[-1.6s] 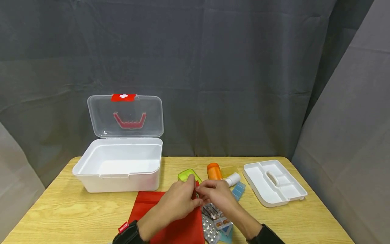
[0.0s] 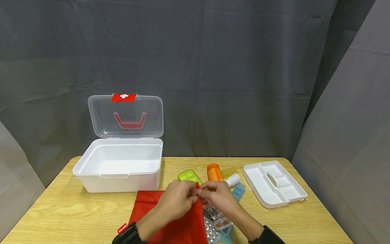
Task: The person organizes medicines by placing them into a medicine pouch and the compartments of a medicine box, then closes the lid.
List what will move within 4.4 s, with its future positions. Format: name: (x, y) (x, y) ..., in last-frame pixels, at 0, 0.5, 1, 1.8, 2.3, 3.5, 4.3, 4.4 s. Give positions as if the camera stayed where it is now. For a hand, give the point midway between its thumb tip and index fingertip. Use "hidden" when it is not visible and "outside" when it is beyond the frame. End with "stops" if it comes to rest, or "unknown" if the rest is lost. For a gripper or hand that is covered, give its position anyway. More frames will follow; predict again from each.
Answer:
red zippered pouch: (171, 221) (172, 220) (179, 215) (195, 210) (195, 211) (196, 209) (186, 202) (184, 198)
left hand: (201, 195) (198, 199) (180, 198) (155, 195) (158, 195) (189, 183) (182, 180) (179, 178)
right hand: (202, 188) (206, 190) (218, 186) (235, 186) (230, 187) (227, 184) (227, 176) (225, 175)

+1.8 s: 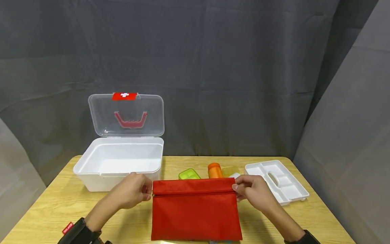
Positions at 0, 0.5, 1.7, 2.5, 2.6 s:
red zippered pouch: (196, 209) (196, 210) (197, 209) (187, 201) (185, 197)
left hand: (155, 195) (159, 195) (190, 183) (183, 179) (180, 178)
right hand: (236, 185) (231, 186) (228, 184) (228, 175) (227, 175)

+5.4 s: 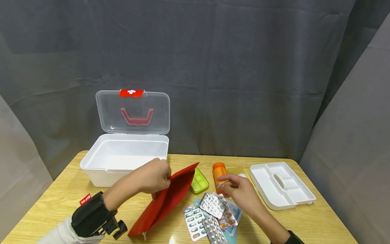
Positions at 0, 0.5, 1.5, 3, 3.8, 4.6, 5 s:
red zippered pouch: (167, 200) (168, 194) (166, 188) (164, 186) (166, 191) (165, 195) (165, 195)
silver foil blister pack: (212, 205) (212, 205) (212, 205) (211, 205) (213, 204) (212, 202) (212, 194)
left hand: (171, 183) (173, 174) (170, 165) (164, 177) (166, 184) (164, 187) (164, 183)
right hand: (225, 181) (218, 188) (215, 193) (221, 196) (225, 204) (224, 197) (222, 187)

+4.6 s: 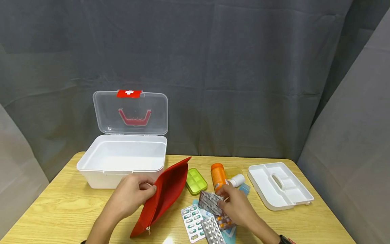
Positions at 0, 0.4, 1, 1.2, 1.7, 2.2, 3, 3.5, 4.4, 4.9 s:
silver foil blister pack: (210, 203) (210, 195) (202, 181) (198, 178) (187, 178) (184, 180) (183, 180) (181, 180) (177, 181) (175, 182)
right hand: (222, 197) (221, 187) (215, 173) (211, 171) (198, 170) stops

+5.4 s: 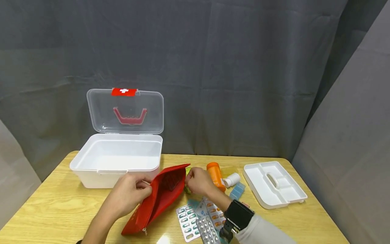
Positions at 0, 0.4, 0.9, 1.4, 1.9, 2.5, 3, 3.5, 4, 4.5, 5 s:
blister pack of green-and-white capsules: (188, 223) (188, 223) (188, 223) (186, 221) (182, 218) (178, 216) (180, 213) (185, 208) (191, 195) (190, 182) (177, 191)
right hand: (195, 180) (192, 195) (191, 208) (192, 206) (193, 205) (189, 201) (192, 199) (194, 194) (202, 183) (202, 171) (190, 180)

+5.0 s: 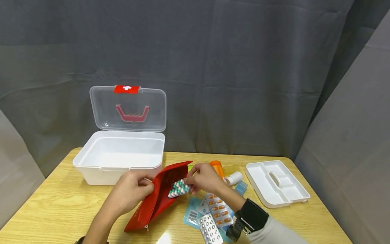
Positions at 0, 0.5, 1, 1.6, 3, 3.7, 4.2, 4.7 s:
blister pack of green-and-white capsules: (180, 188) (172, 193) (167, 196) (170, 192) (167, 190) stops
right hand: (192, 178) (187, 185) (183, 188) (186, 184) (197, 177) (219, 196) (219, 201) (219, 202)

